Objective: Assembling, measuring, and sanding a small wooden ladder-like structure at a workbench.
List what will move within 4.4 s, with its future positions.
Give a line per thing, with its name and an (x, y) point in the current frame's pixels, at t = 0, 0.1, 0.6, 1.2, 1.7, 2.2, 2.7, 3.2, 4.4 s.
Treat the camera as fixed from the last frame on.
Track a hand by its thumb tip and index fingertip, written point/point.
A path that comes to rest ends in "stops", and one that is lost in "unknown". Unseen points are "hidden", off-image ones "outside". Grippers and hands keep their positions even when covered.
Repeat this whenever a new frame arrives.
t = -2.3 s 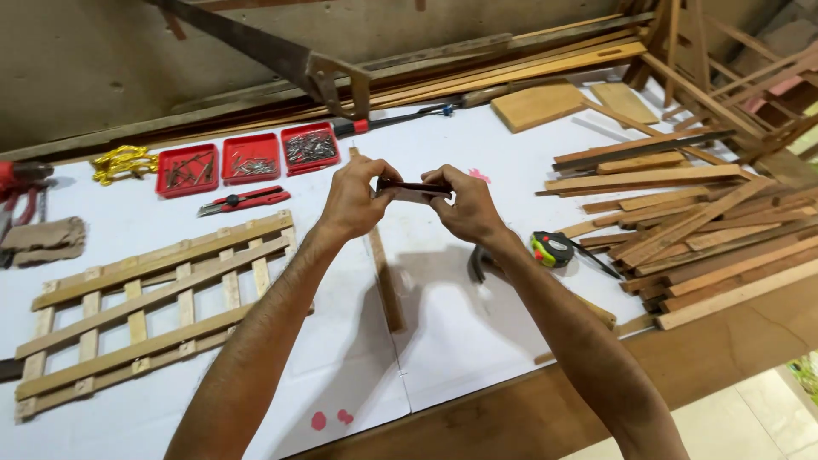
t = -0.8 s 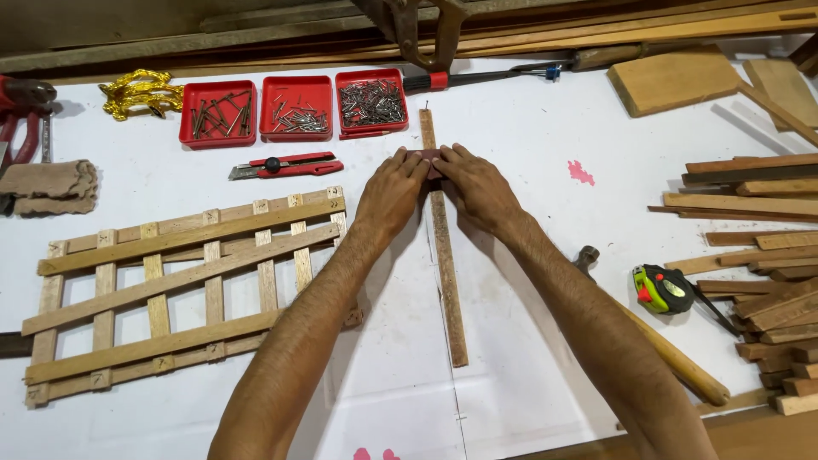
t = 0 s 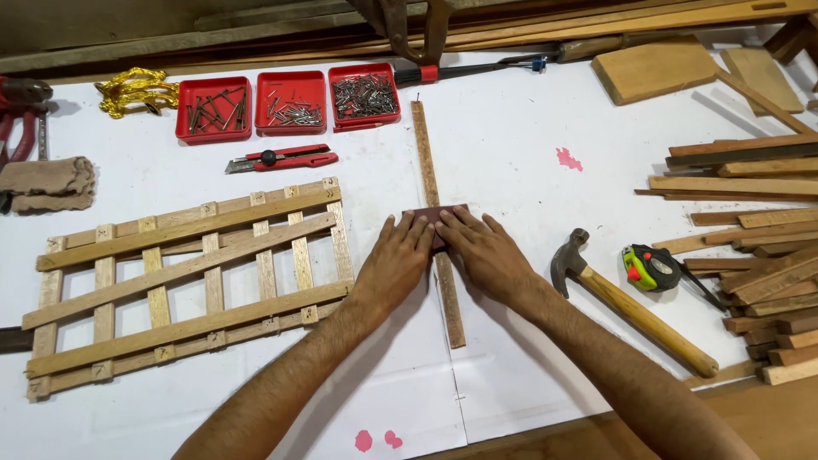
folded sandpaper piece: (436, 220) (431, 196) (423, 155) (432, 232) (421, 160) (474, 167) (572, 201) (557, 201) (567, 197)
left hand: (418, 254)/(428, 224) (413, 229)/(422, 200) (409, 178)/(413, 157) (420, 262)/(427, 235) (406, 186)/(416, 162) (450, 169)/(462, 151) (564, 185)/(567, 172) (535, 181)/(541, 166) (345, 208)/(340, 181)
right hand: (448, 253)/(441, 225) (442, 226)/(437, 201) (432, 172)/(426, 154) (445, 262)/(441, 235) (431, 181)/(426, 148) (492, 170)/(491, 151) (610, 188)/(614, 172) (577, 185)/(584, 170) (441, 243)/(451, 222)

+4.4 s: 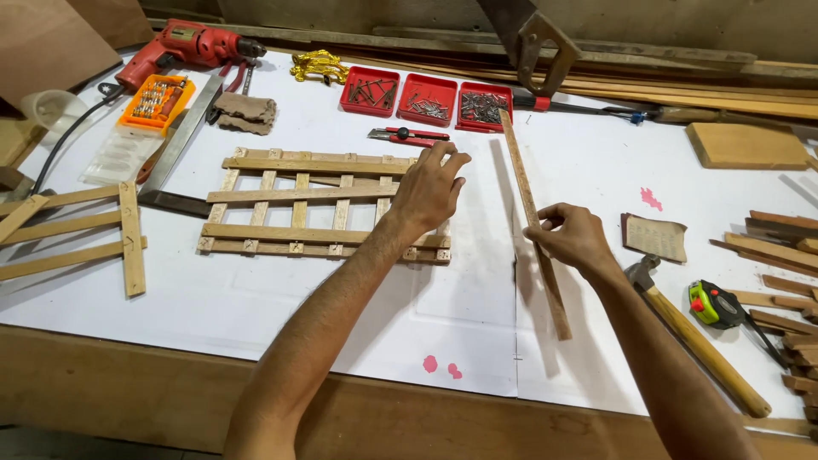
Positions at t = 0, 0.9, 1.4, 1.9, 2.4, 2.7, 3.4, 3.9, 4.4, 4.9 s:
speckled brown wooden strip: (534, 226) (335, 188) (323, 185) (371, 166) (551, 192) (673, 211) outside outside outside outside
tan wooden slat: (320, 193) (327, 191) (318, 191) (367, 170) (541, 194) (660, 211) outside outside outside outside
left hand: (462, 182)/(465, 159) (292, 200)/(284, 172) (259, 200)/(274, 182) (317, 178)/(320, 161) (481, 191)/(484, 178) (601, 212)/(605, 198) outside outside outside/(817, 411) outside/(812, 416)
right hand: (529, 235)/(539, 222) (356, 198)/(351, 186) (360, 189)/(351, 176) (412, 175)/(406, 162) (591, 210)/(581, 191) (720, 227)/(743, 198) outside outside outside outside

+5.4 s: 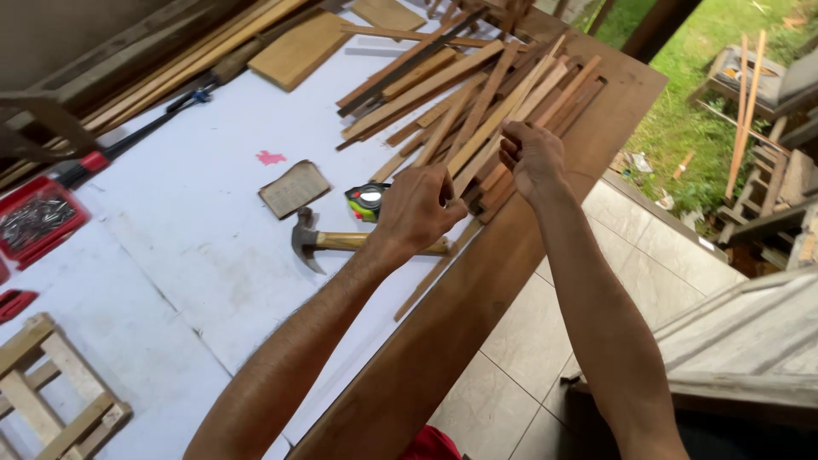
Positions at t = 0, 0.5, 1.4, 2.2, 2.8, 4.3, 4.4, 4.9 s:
long pale wooden strip: (507, 130) (227, 117) (49, 364) outside outside outside outside outside
small wooden ladder frame: (45, 402) (45, 402) (45, 402) (45, 402) outside (81, 384) stops
left hand: (459, 203)/(443, 198) (190, 260)/(176, 239) outside outside outside outside outside outside
right hand: (507, 119)/(513, 126) (232, 120)/(238, 128) (105, 333)/(84, 322) outside (10, 381)/(16, 332) (83, 392)/(62, 380) (69, 397)/(57, 389) (60, 395)/(47, 391)

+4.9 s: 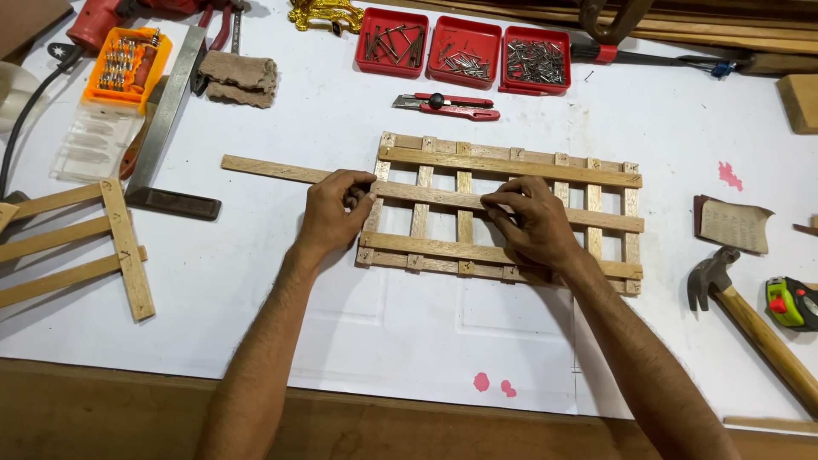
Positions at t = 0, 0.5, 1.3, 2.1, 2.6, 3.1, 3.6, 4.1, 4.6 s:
green and black tape measure: (792, 304) (792, 304) (792, 304) (792, 304) (789, 307) outside (616, 183) (510, 134) (494, 132)
left hand: (374, 196)/(374, 179) (381, 204)/(378, 173) (601, 231)/(590, 212) (747, 306)/(761, 267) (767, 296)/(772, 282) (800, 252)/(796, 234) (540, 220)/(521, 215) (455, 248)/(451, 250) (461, 251)/(456, 254)
right hand: (490, 215)/(486, 203) (504, 224)/(503, 201) (657, 245)/(658, 218) (770, 311)/(799, 277) (764, 322)/(804, 291) (784, 289)/outside (590, 203)/(598, 156) (483, 165)/(493, 116) (471, 156)/(478, 119)

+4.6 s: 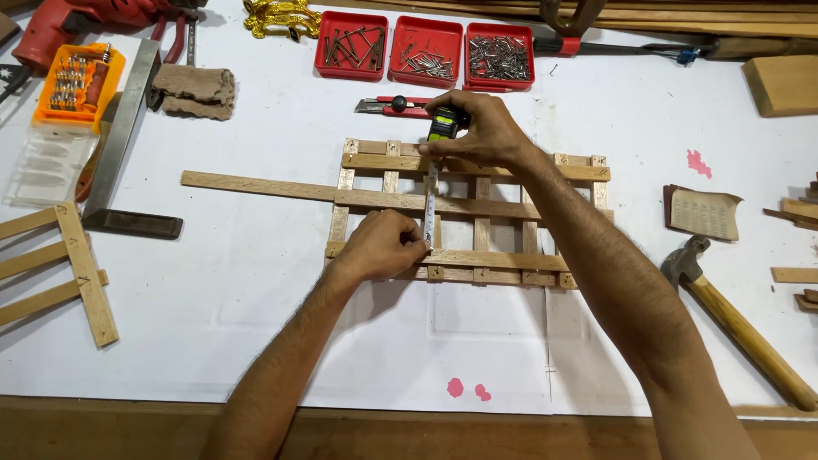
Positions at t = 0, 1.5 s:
green and black tape measure: (446, 124) (800, 274)
left hand: (422, 247)/(419, 250) (713, 254)/(723, 233)
right hand: (425, 150)/(431, 111) (716, 270)/(748, 240)

